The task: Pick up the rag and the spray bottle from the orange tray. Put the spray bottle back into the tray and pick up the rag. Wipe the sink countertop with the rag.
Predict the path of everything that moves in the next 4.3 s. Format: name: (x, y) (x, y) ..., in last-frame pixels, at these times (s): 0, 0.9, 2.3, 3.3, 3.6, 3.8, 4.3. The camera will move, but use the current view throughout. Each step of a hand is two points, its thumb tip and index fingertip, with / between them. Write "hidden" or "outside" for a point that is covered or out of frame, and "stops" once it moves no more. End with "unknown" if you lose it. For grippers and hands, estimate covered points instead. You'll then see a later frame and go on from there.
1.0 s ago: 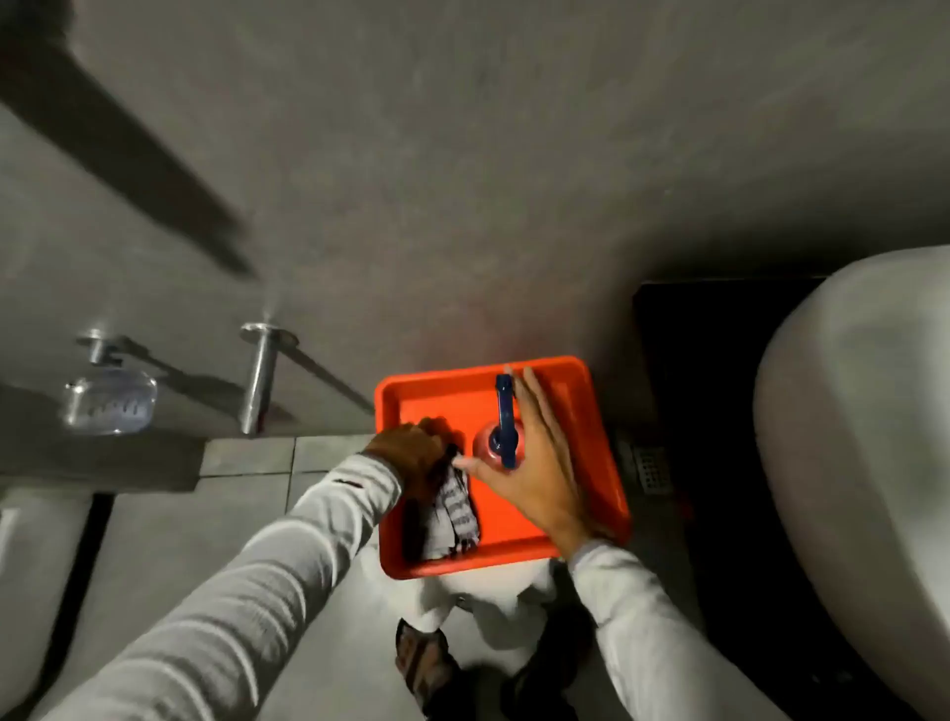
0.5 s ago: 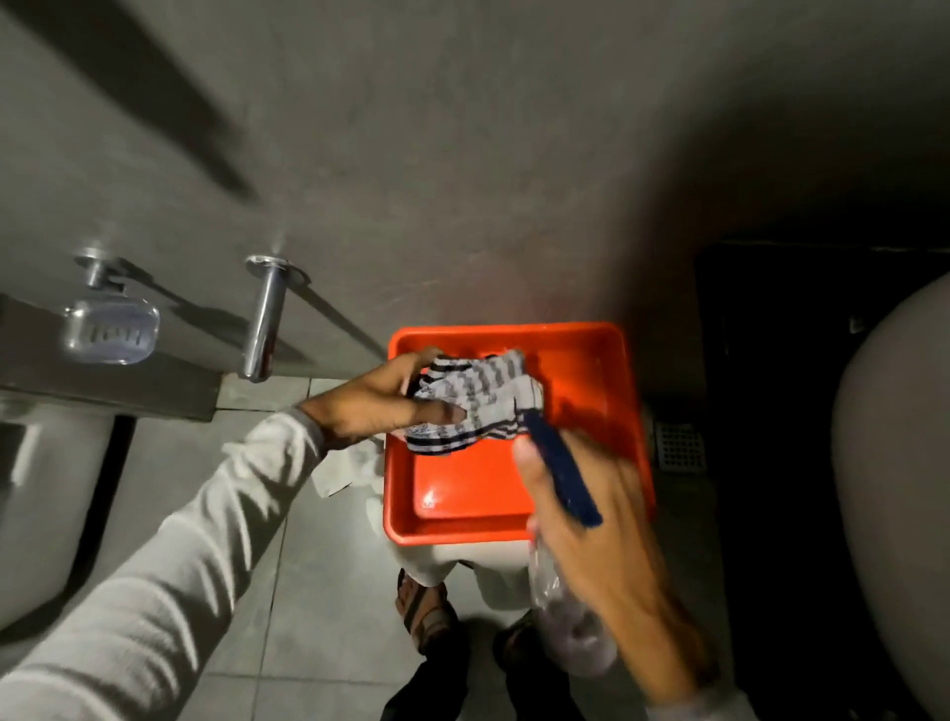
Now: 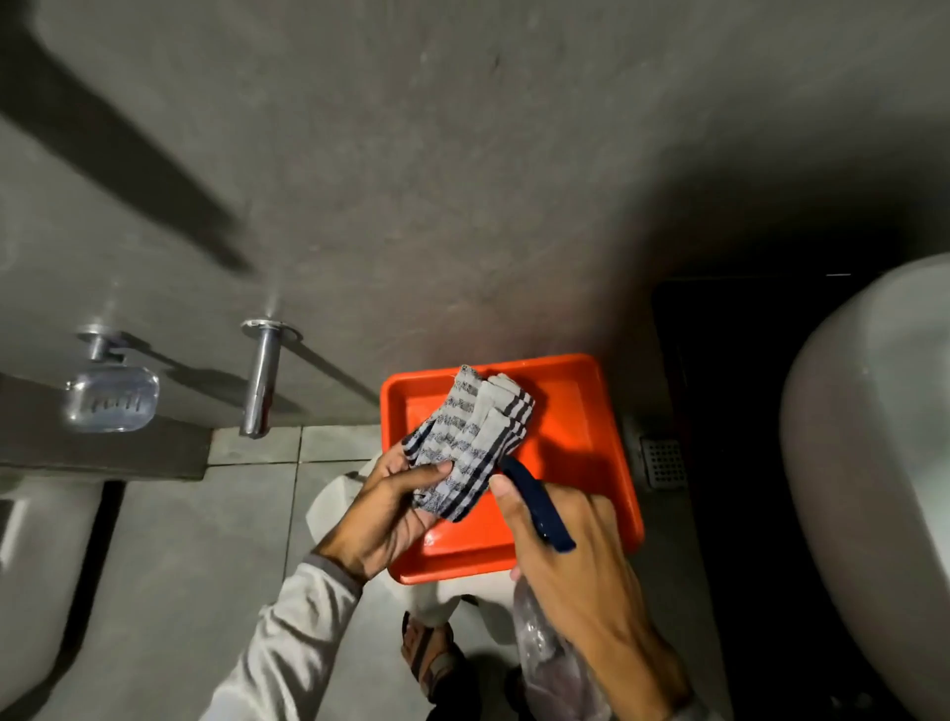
black and white checked rag: (469, 440) (294, 488) (729, 426) outside (852, 691) (835, 669) outside
clear spray bottle with blue trigger: (549, 607) (476, 468) (531, 531) stops
left hand: (454, 473)/(466, 431) (259, 504)/(314, 432) (768, 528)/(788, 451) outside/(873, 648) outside outside outside
right hand: (497, 481)/(538, 553) (424, 488)/(476, 416) outside outside outside/(743, 624) (728, 693)/(728, 619) outside/(937, 716)

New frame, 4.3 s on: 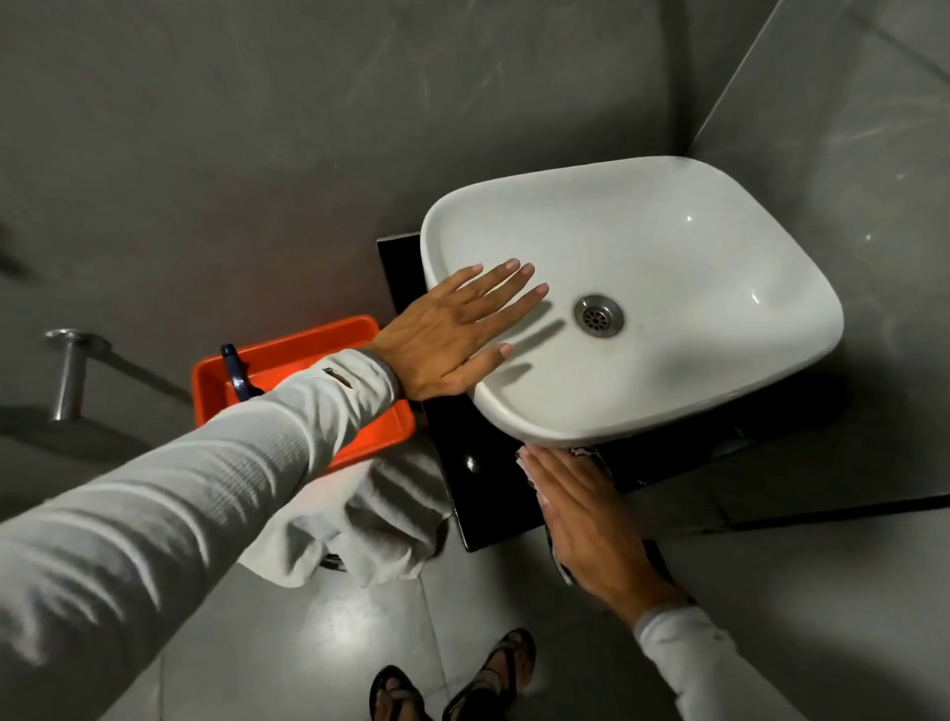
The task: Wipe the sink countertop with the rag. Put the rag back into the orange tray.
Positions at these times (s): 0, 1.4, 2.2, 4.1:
black and white checked rag: (540, 483) (782, 393) (745, 423) hidden
left hand: (509, 339)/(533, 281) (548, 415)/(587, 339) (545, 405)/(586, 336) (447, 419)/(446, 327)
right hand: (546, 488)/(527, 450) (767, 401)/(772, 391) (772, 390)/(761, 383) unknown

